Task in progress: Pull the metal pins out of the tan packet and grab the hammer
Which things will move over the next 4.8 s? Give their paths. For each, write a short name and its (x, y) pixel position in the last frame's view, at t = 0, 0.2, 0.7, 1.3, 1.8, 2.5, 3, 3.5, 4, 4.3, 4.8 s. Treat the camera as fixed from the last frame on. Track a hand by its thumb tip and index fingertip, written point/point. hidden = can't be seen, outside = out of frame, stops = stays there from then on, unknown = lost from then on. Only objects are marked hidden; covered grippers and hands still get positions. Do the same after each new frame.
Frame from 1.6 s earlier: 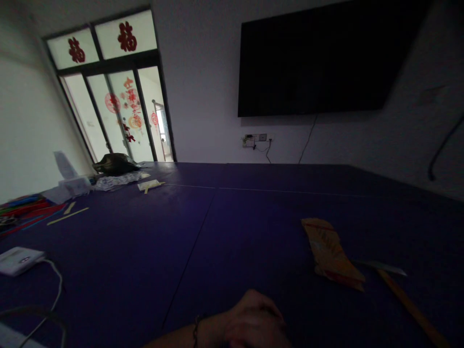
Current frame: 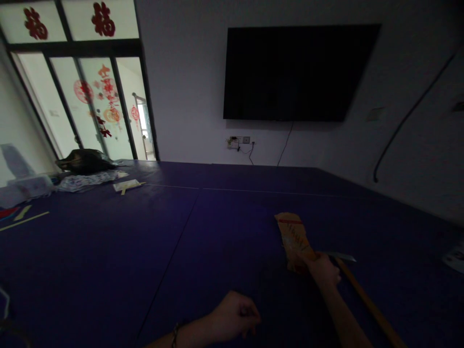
tan cardboard packet with red stripes: (296, 243) (295, 241) (297, 244) (273, 260) (246, 293) (245, 302) (243, 307) (239, 307) stops
bunch of metal pins: (294, 237) (294, 236) (295, 238) (269, 253) (242, 285) (240, 294) (238, 297) stops
left hand: (259, 325)/(261, 331) (258, 325)/(261, 331) (259, 326)/(261, 332) (259, 312)/(259, 319) (230, 321)/(237, 261) (235, 342)/(232, 282) outside/(235, 278) (222, 334)/(224, 302) (225, 309)/(224, 311) (225, 304)/(224, 309) (218, 283)/(220, 287)
right hand: (300, 252)/(315, 254) (299, 252)/(313, 253) (299, 253)/(310, 254) (286, 275)/(280, 265) (274, 309)/(256, 286) (268, 307)/(251, 276) (265, 315)/(248, 271) (262, 304)/(253, 282) (257, 298)/(256, 301) (256, 296)/(256, 305) (256, 297)/(256, 306)

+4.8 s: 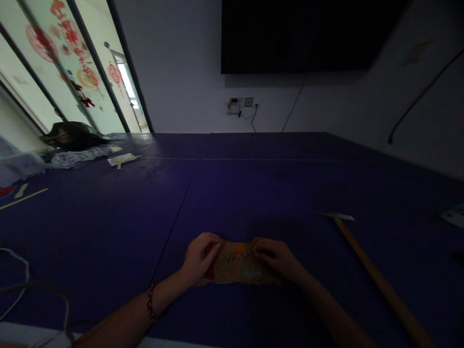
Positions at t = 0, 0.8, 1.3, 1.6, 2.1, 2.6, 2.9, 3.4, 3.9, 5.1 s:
left hand: (219, 244)/(222, 247) (227, 249)/(225, 254) (234, 270)/(232, 267) (228, 252)/(222, 256) (217, 234)/(218, 251) (228, 247)/(225, 256) (237, 264)/(237, 259) (221, 240)/(220, 250) (225, 248)/(222, 262) (238, 261)/(241, 270)
right hand: (256, 254)/(256, 260) (267, 249)/(269, 249) (249, 256)/(246, 257) (249, 256)/(243, 258) (261, 237)/(259, 249) (249, 258)/(247, 259) (261, 238)/(261, 247) (245, 264)/(247, 258) (253, 248)/(250, 252) (244, 254)/(247, 262)

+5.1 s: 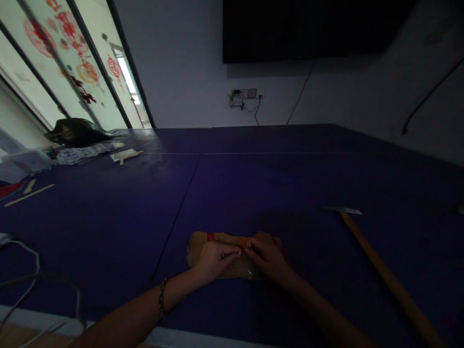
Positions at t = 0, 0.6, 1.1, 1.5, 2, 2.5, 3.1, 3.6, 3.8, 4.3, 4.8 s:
bunch of metal pins: (241, 251) (211, 249) (221, 233) (217, 236) (218, 236) (219, 239) (215, 241) (217, 242) (219, 239) (224, 229) (218, 235)
left hand: (240, 255)/(242, 264) (218, 228)/(217, 238) (224, 235)/(221, 243) (221, 233)/(222, 238) (220, 240)/(224, 233) (223, 243)/(219, 239) (221, 250)/(220, 225) (216, 255)/(221, 227) (217, 255)/(225, 235) (217, 233)/(217, 236) (222, 237)/(221, 240)
right hand: (246, 248)/(249, 256) (254, 226)/(257, 239) (216, 229)/(227, 236) (215, 232)/(221, 240) (214, 238)/(218, 239) (223, 227)/(227, 236) (211, 241)/(217, 241) (216, 246)/(218, 246) (218, 244)/(220, 244) (222, 230)/(222, 226) (222, 232)/(219, 229)

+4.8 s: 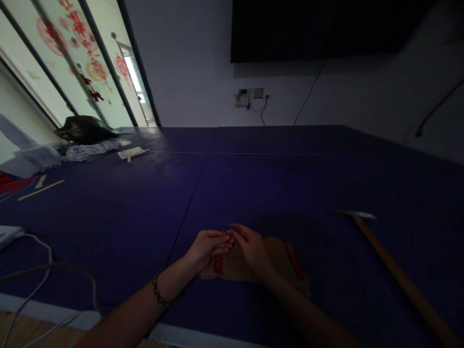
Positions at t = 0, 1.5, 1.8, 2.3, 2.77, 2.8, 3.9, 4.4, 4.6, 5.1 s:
bunch of metal pins: (228, 235) (226, 236) (226, 237) (227, 244) (229, 243) (229, 243) (226, 243) (224, 237) (224, 239) (219, 227)
left hand: (231, 237)/(230, 240) (233, 240)/(229, 243) (232, 236)/(227, 243) (230, 239)/(224, 244) (232, 239)/(226, 243) (232, 239)/(226, 243) (230, 238)/(226, 243) (226, 231)/(221, 237) (228, 232)/(226, 237) (216, 221)/(217, 225)
right hand: (232, 233)/(228, 229) (227, 242)/(217, 231) (222, 248)/(219, 227) (217, 261)/(219, 226) (217, 256)/(219, 227) (217, 256)/(219, 227) (224, 236)/(218, 229) (230, 233)/(230, 228) (227, 238)/(228, 234) (230, 232)/(232, 235)

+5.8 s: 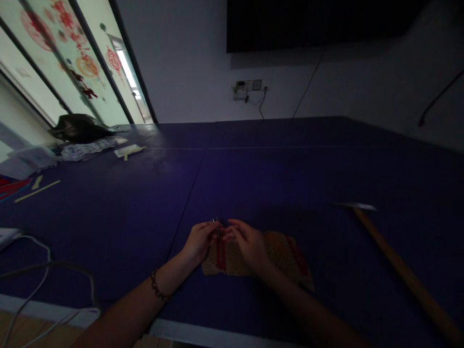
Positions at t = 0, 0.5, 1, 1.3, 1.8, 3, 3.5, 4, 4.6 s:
bunch of metal pins: (218, 229) (227, 235) (227, 236) (229, 239) (230, 242) hidden hidden (162, 227) (161, 233)
left hand: (222, 224)/(222, 229) (233, 234)/(230, 239) (232, 233)/(230, 240) (232, 233)/(231, 236) (232, 233)/(233, 239) (152, 229)/(153, 232) (151, 226)/(151, 228) (159, 228)/(159, 229) (162, 235)/(160, 236)

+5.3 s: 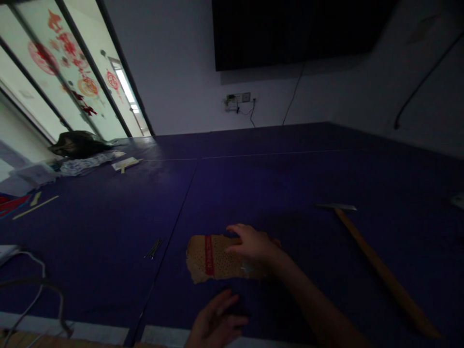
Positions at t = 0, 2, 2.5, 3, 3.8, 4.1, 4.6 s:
tan cardboard packet with red stripes: (233, 258) (148, 212) (144, 219) stops
wooden-handled hammer: (368, 251) (368, 251) (368, 248) (274, 251) (161, 238) stops
left hand: (230, 317)/(230, 296) (152, 224)/(151, 214) unknown
right hand: (226, 251)/(224, 234) (230, 229)/(233, 235) (341, 229)/(348, 230) (271, 219)/(263, 227) (210, 242)/(210, 249) (207, 247)/(207, 254) (207, 247)/(207, 254)

